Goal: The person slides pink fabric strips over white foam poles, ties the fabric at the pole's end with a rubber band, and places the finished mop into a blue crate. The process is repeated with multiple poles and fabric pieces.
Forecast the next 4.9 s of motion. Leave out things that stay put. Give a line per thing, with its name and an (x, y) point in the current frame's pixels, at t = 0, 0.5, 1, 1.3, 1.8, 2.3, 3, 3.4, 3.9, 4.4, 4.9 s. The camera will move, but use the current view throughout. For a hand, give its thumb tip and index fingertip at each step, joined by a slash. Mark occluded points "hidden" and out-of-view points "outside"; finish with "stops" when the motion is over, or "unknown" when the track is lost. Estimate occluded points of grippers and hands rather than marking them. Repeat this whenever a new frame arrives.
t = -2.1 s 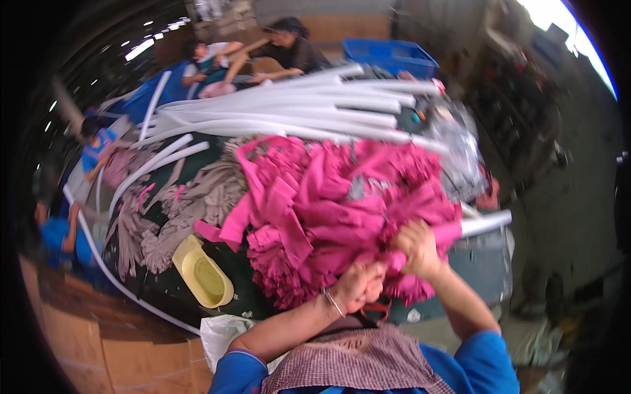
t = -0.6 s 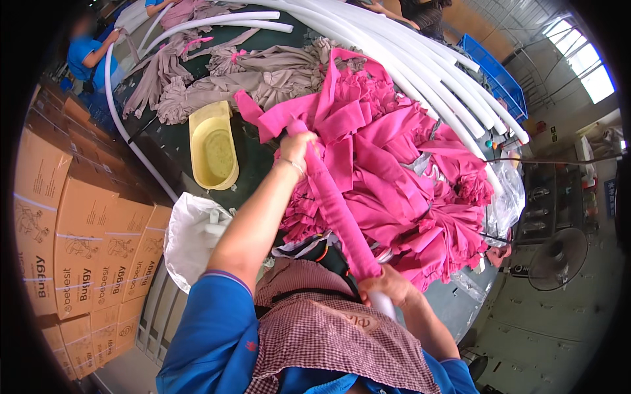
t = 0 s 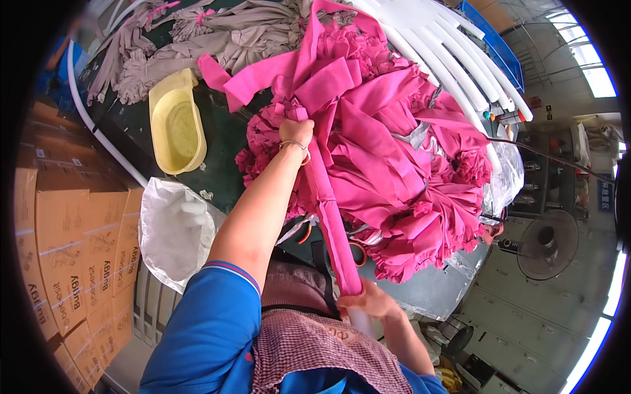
pink fabric sleeve: (325, 205) (331, 214) (293, 113) (297, 115) (259, 109) (195, 179) (233, 278) (239, 280) (243, 276) (260, 259) (273, 262)
white foam pole: (359, 317) (354, 341) (347, 293) (361, 290) (389, 282) (378, 256) (323, 181) (338, 192) (344, 191) (327, 196) (344, 180)
red-handled scissors: (353, 250) (353, 250) (353, 250) (353, 250) (353, 250) (353, 250) (338, 257) (335, 264) (340, 259) (343, 267) hidden
left hand: (308, 124)/(305, 131) (320, 112)/(316, 117) (315, 95)/(309, 82) (294, 33)/(288, 39) (212, 17)/(208, 29) (315, 244)/(340, 210) (290, 224)/(295, 217) (303, 236)/(304, 229) (313, 238)/(312, 232) (318, 229)/(316, 216) (336, 229)/(332, 208)
right hand: (339, 302)/(337, 291) (340, 322)/(344, 316) (313, 248)/(320, 235) (323, 254)/(325, 249) (346, 256)/(342, 240) (339, 240)/(340, 215) (331, 267)/(337, 257) (318, 279)/(337, 257) (321, 269)/(340, 253) (333, 268)/(349, 261) (311, 255)/(312, 229)

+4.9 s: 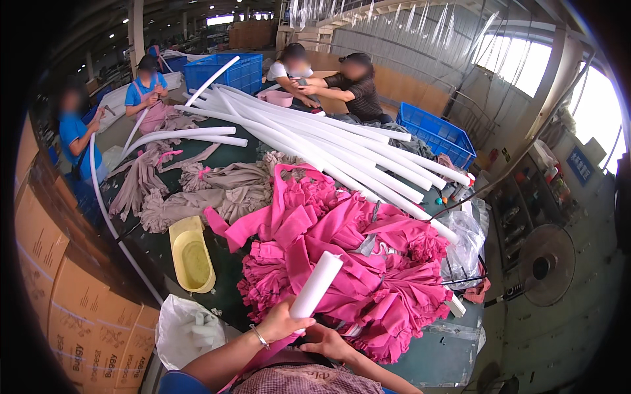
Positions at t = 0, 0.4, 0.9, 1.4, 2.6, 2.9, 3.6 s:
pink fabric sleeve: (271, 353) (277, 344) (258, 363) (277, 360) (208, 348) (187, 388) hidden
white foam pole: (314, 289) (305, 298) (293, 311) (352, 318) hidden hidden hidden
short white foam offcut: hidden (254, 272) (186, 331) hidden hidden hidden hidden
left hand: (313, 321)/(308, 308) (294, 290)/(290, 292) (198, 310)/(217, 313) (307, 355)/(303, 343) (260, 334)/(254, 319) (231, 353)/(229, 348) outside
right hand: (300, 346)/(299, 330) (281, 342)/(277, 325) (275, 334)/(275, 329) (404, 242)/(403, 254) (282, 325)/(283, 318) (260, 334)/(258, 332) (256, 368)/(255, 364)

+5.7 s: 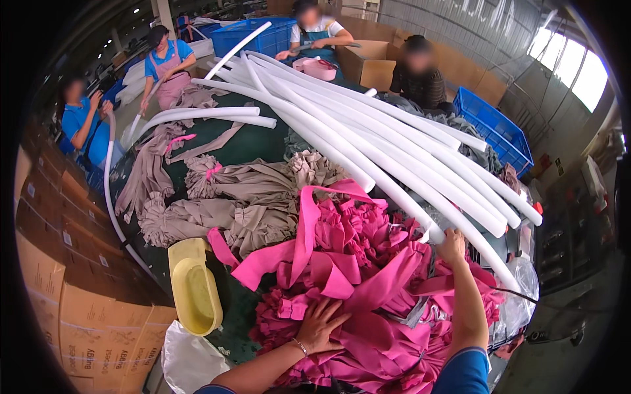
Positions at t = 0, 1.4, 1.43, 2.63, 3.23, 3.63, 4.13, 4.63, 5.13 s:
white foam pole: (345, 150) (413, 356) (436, 349) (494, 320) (475, 350) (460, 351) (464, 352) (454, 359) (450, 364)
pink fabric sleeve: (308, 217) (308, 217) (308, 217) (309, 233) (312, 331) (307, 334) stops
left hand: (342, 347)/(350, 315) outside outside (297, 236)/(302, 234) (297, 345)/(306, 344) (288, 381)/(288, 386) (284, 388)/(286, 382) (282, 385)/(284, 383) outside/(293, 392)
right hand: (442, 245)/(449, 228) outside/(465, 378) outside/(457, 365) (379, 366)/(374, 369) (314, 377)/(319, 367) (298, 381)/(301, 378) (296, 385)/(294, 387) (299, 387)/(299, 386) (302, 386)/(304, 385)

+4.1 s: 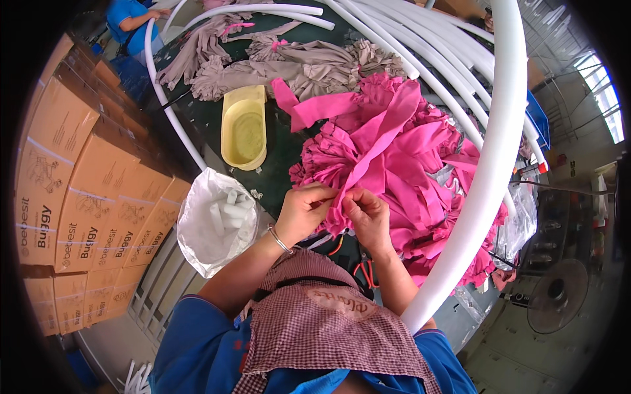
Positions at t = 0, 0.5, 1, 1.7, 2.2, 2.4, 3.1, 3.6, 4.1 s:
white foam pole: (495, 167) (488, 173) (484, 180) (479, 181) (457, 144) (450, 132) (457, 137) (481, 183) (405, 183)
pink fabric sleeve: (375, 143) (372, 140) (378, 138) (383, 140) (387, 134) (376, 130) (384, 128) (395, 135) (373, 150)
left hand: (332, 201)/(337, 193) (331, 199)/(334, 195) (351, 204)/(343, 203) (350, 202)/(357, 191) (346, 194)/(351, 183) (347, 194)/(349, 186) (355, 192)/(358, 191) (362, 187)/(363, 183) (346, 159)/(345, 156)
right hand: (344, 200)/(342, 202) (349, 198)/(350, 197) (353, 198)/(355, 197) (354, 202)/(365, 185) (355, 186)/(362, 188) (355, 189)/(361, 186) (367, 191)/(368, 183) (387, 189)/(388, 176) (408, 272)/(433, 229)

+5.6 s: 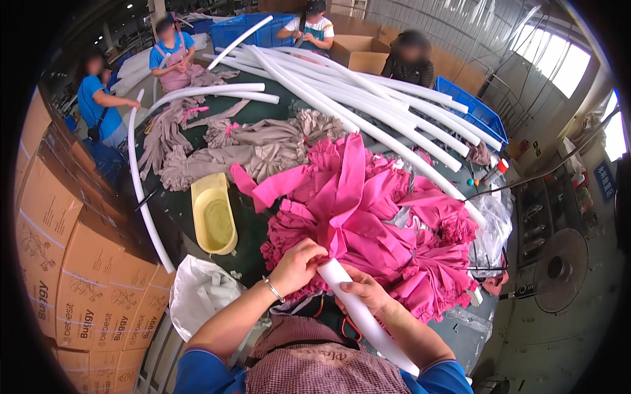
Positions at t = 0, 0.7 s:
pink fabric sleeve: (345, 197) (322, 199)

